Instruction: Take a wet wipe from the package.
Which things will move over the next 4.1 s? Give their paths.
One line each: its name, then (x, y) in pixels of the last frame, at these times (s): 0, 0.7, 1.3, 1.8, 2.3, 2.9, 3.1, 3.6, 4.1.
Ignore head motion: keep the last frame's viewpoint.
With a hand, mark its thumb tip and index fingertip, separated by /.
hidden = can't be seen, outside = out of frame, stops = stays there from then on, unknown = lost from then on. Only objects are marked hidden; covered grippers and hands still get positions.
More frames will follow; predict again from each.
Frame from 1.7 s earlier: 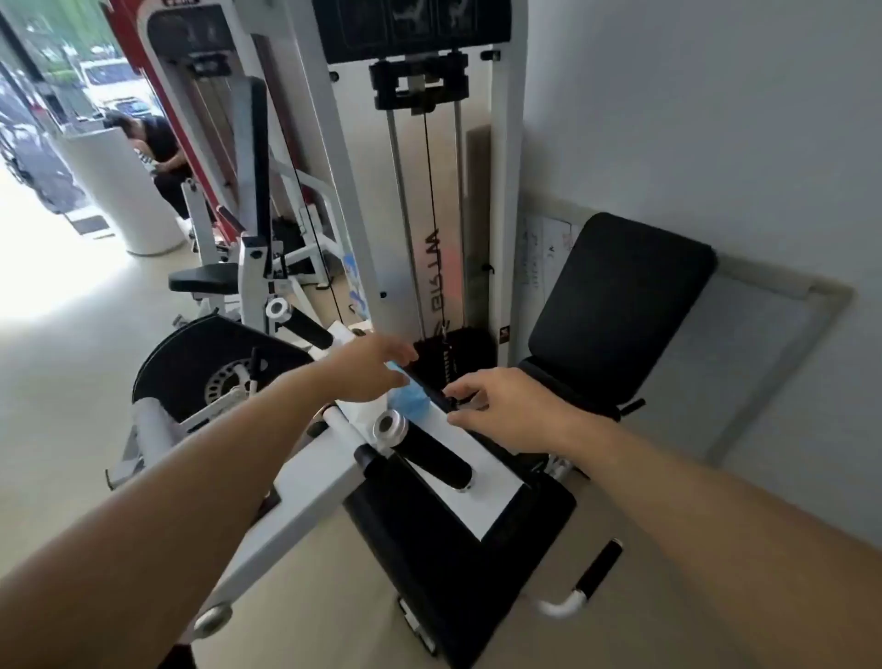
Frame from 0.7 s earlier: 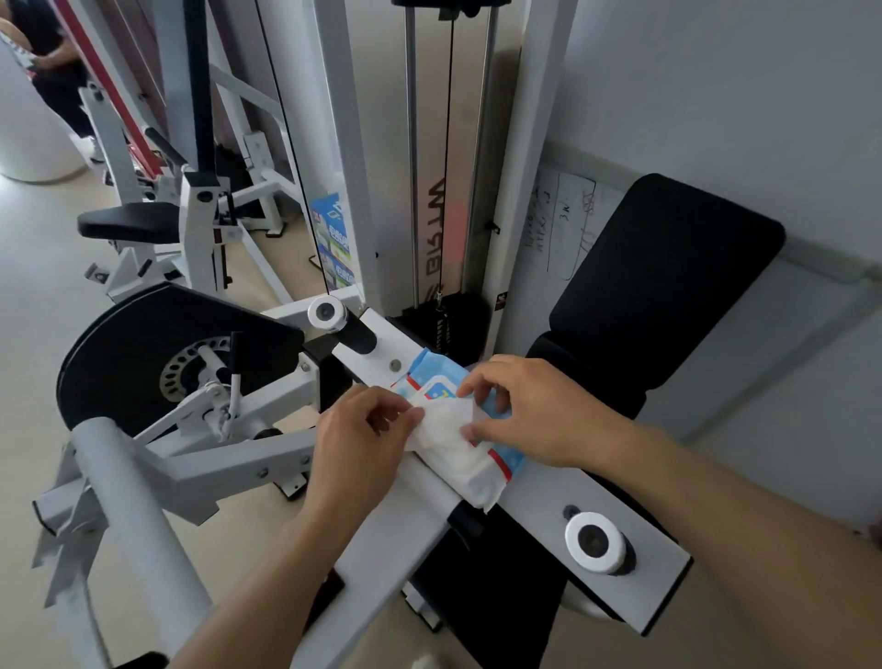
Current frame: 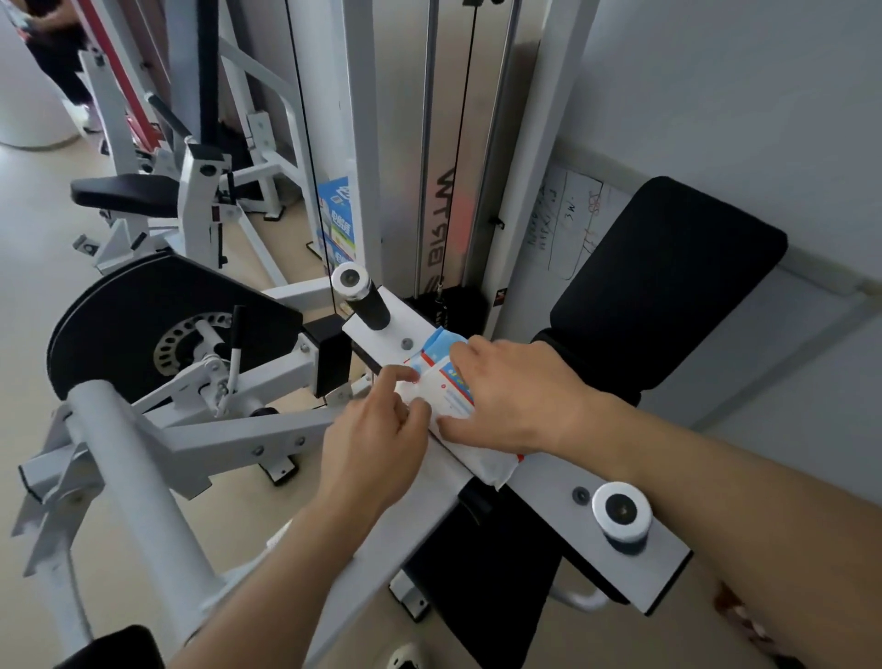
blue and white wet wipe pack with flip lid: (459, 406) (475, 406) (475, 405) (484, 408) (487, 407) (483, 405) (481, 407) (481, 405) (489, 410)
white wet wipe sheet: hidden hidden hidden hidden hidden hidden hidden (453, 386) (460, 355)
left hand: (413, 399)/(419, 379) (474, 430)/(420, 366) (475, 438)/(420, 367) (462, 386)/(423, 374) (438, 372)/(430, 369) (435, 372)/(431, 372) (430, 373)/(431, 376) (490, 440)/(441, 364) (494, 437)/(446, 365)
right hand: (428, 414)/(459, 368) (471, 402)/(448, 383) (464, 417)/(454, 407) (441, 357)/(440, 355) (453, 397)/(440, 397) (465, 376)/(474, 384) (458, 385)/(465, 386) (464, 372)/(466, 377) (485, 310)/(485, 325)

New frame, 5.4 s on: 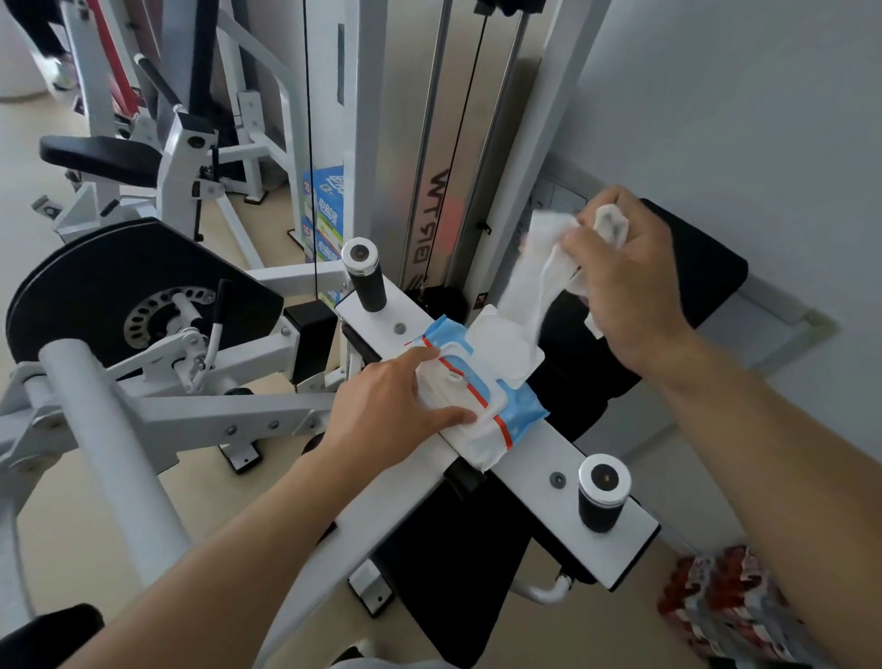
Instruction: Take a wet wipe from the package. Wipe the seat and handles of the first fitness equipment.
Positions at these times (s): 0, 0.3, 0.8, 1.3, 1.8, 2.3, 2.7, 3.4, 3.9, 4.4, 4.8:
crumpled white wet wipe: hidden hidden hidden (825, 561) outside (757, 512) (719, 428) (719, 369) (722, 355) (733, 350) (716, 351)
white wet wipe sheet: (549, 269) (580, 377) (544, 410) (694, 356) outside (765, 506) (761, 447) (736, 350) (726, 330) (721, 314) (710, 303)
left hand: (477, 406)/(444, 341) (478, 405)/(477, 390) (430, 359)/(429, 350) outside (869, 531)/outside (783, 498)/(764, 501) (724, 405)/(741, 419) (705, 345)/(726, 343) (701, 339)/(723, 327) (734, 310)/(718, 308) (725, 307)/(702, 309)
right hand: (567, 233)/(588, 246) (521, 312)/(516, 345) (451, 391)/(474, 375) (727, 310)/(673, 295) outside (860, 533)/(842, 504) (766, 433)/(766, 434) (731, 343)/(728, 330) (728, 309)/(712, 310) (726, 296)/(720, 296) (724, 282)/(713, 287)

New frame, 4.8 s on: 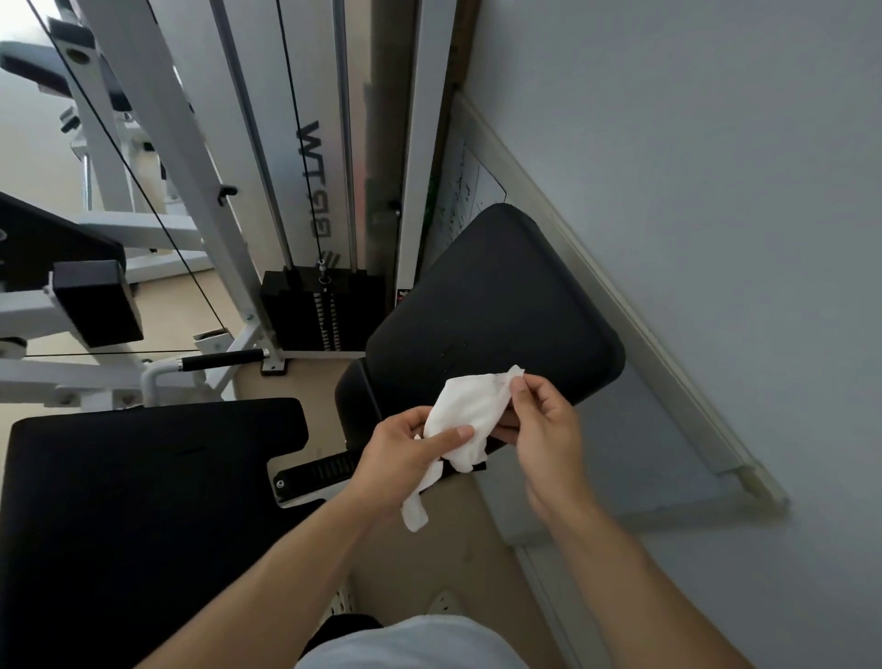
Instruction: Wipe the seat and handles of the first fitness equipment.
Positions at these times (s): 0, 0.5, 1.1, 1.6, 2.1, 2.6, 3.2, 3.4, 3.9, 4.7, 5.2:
crumpled white wet wipe: (418, 501) (391, 477) (375, 463) (373, 409) (392, 394) (380, 396) (385, 400) (386, 413) (384, 416) (382, 423) (327, 464)
white wet wipe sheet: (471, 411) (443, 414) (449, 392) (526, 262) (431, 399) (414, 410) (493, 227) (475, 352) (461, 307) (432, 427) (409, 450)
left hand: (475, 428)/(464, 416) (423, 385)/(416, 417) (415, 389)/(405, 394) (390, 385)/(390, 385) (399, 369)/(420, 363) (424, 391)/(414, 395) (401, 380)/(394, 365) (390, 398)/(389, 377) (388, 397)/(383, 379) (382, 401)/(374, 386) (327, 441)/(314, 423)
right hand: (518, 380)/(498, 384) (489, 387)/(484, 378) (511, 364)/(503, 356) (569, 229)/(557, 211) (447, 346)/(432, 345) (412, 358)/(408, 393) (484, 275)/(484, 265) (477, 390)/(490, 380) (454, 318)/(450, 273) (447, 456)/(421, 419) (426, 477)/(401, 445)

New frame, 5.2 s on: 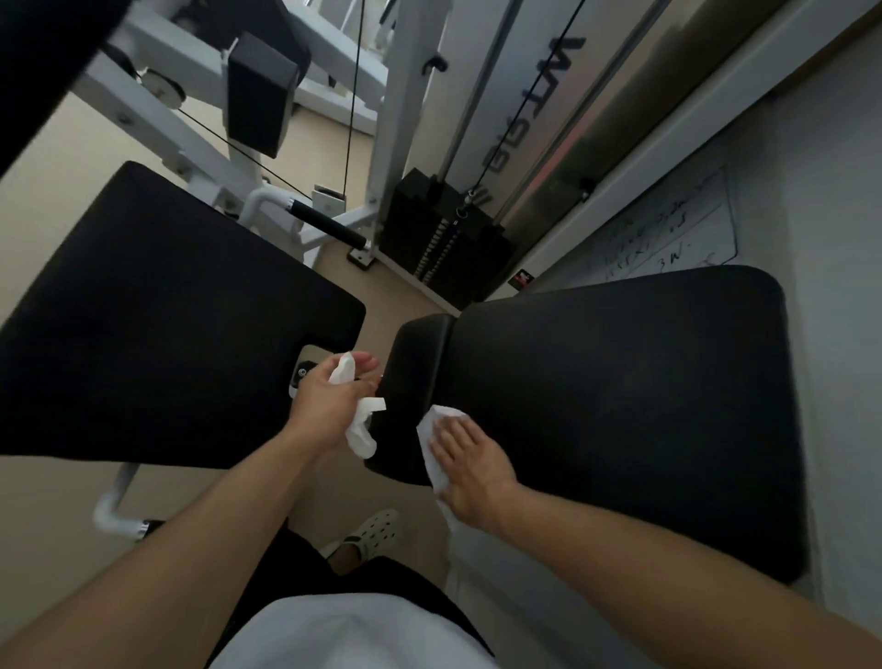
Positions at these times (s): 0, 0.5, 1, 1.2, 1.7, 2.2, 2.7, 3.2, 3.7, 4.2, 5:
crumpled white wet wipe: (358, 408) (344, 437) (490, 426) (472, 429) (497, 413) (462, 404) (376, 410) (363, 411) (368, 412) (579, 412) (535, 384)
white wet wipe sheet: (440, 446) (432, 403) (723, 382) (736, 451) (607, 404) (640, 304) (527, 306) (450, 398) (432, 436) (719, 469) (693, 297)
left hand: (374, 385)/(373, 358) (366, 413)/(366, 385) (510, 411)/(529, 384) (492, 414)/(513, 389) (518, 395)/(538, 365) (484, 388)/(500, 358) (394, 394)/(403, 363) (382, 396)/(391, 365) (389, 400)/(399, 369) (609, 403)/(642, 368) (563, 372)/(591, 337)
right hand: (438, 486)/(434, 433) (418, 424)/(429, 380) (682, 414)/(758, 349) (674, 477)/(792, 442) (576, 415)/(613, 358) (607, 311)/(658, 266) (506, 316)/(531, 275) (444, 417)/(446, 374) (417, 475)/(417, 425) (678, 475)/(744, 439) (719, 278)/(737, 271)

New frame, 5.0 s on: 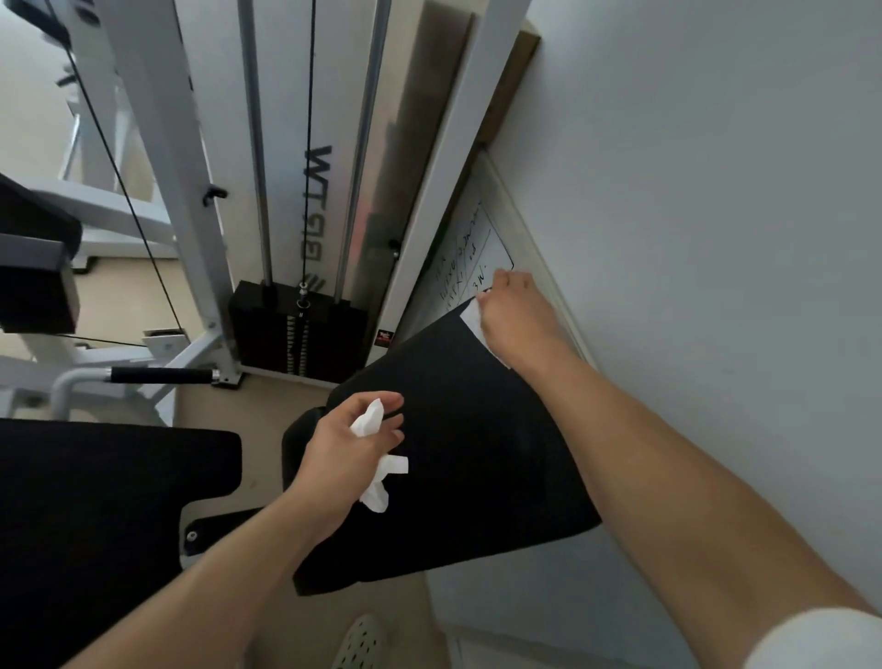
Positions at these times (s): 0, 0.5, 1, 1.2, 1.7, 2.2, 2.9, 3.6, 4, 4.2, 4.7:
crumpled white wet wipe: (378, 457) (362, 477) (282, 534) (256, 557) (326, 533) (411, 538) (395, 494) (373, 501) (261, 572) (215, 632) (220, 618)
white wet wipe sheet: (482, 320) (408, 463) (425, 375) (395, 369) (450, 445) (574, 496) (506, 338) (462, 493) (374, 488) (342, 450) (298, 522)
left hand: (398, 433)/(403, 397) (379, 446)/(377, 415) (297, 497)/(289, 466) (271, 518)/(264, 489) (347, 502)/(347, 472) (431, 510)/(438, 481) (412, 468)/(413, 436) (387, 468)/(383, 446) (269, 532)/(266, 511) (219, 590)/(222, 570) (224, 593)/(223, 567)
right hand: (488, 301)/(502, 288) (384, 524)/(367, 481) (396, 396)/(402, 343) (372, 385)/(378, 338) (419, 471)/(415, 416) (556, 492)/(604, 456) (506, 325)/(530, 296) (456, 555)/(433, 500) (360, 532)/(347, 483) (323, 485)/(321, 442) (298, 552)/(287, 517)

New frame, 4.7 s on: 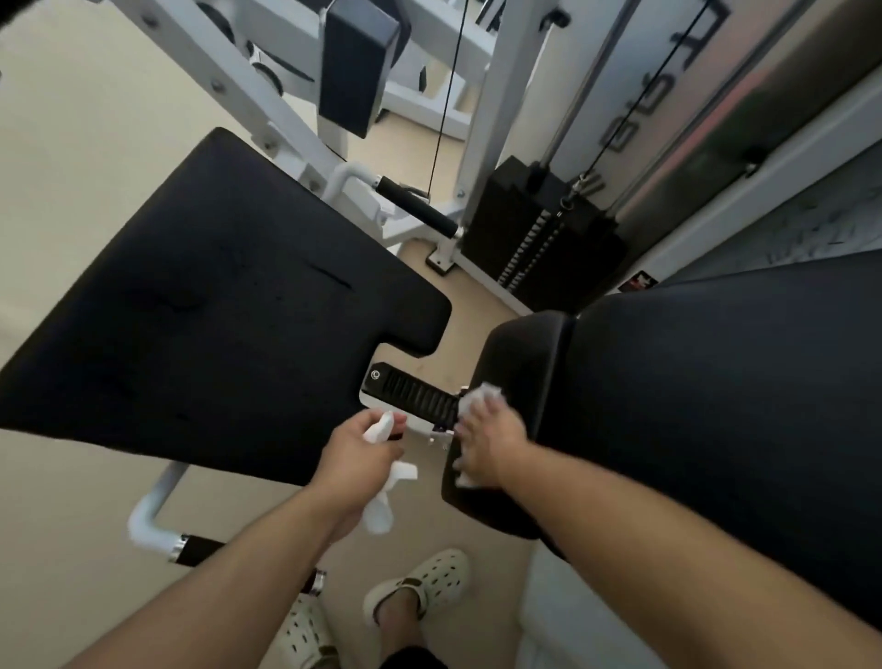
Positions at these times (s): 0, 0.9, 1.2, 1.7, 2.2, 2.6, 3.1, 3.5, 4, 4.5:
crumpled white wet wipe: (386, 470) (375, 480) (379, 490) (360, 496) (378, 519) (307, 470) (258, 403) (241, 356) (151, 356) (124, 338)
white wet wipe sheet: (477, 425) (548, 348) (476, 463) (455, 468) (532, 367) (484, 438) (328, 350) (342, 267) (243, 377) (196, 378)
left hand: (399, 447)/(408, 420) (390, 445)/(390, 424) (398, 454)/(397, 435) (378, 468)/(382, 444) (394, 496)/(402, 475) (321, 461)/(330, 433) (269, 394)/(280, 367) (249, 337)/(257, 314) (160, 337)/(157, 310) (137, 319)/(134, 294)
right hand: (465, 455)/(466, 412) (512, 372)/(539, 323) (459, 519)/(459, 466) (445, 511)/(446, 470) (504, 383)/(531, 336) (468, 446)/(477, 406) (314, 341)/(301, 332) (302, 286)/(317, 251) (236, 417)/(210, 384) (186, 438)/(151, 407)

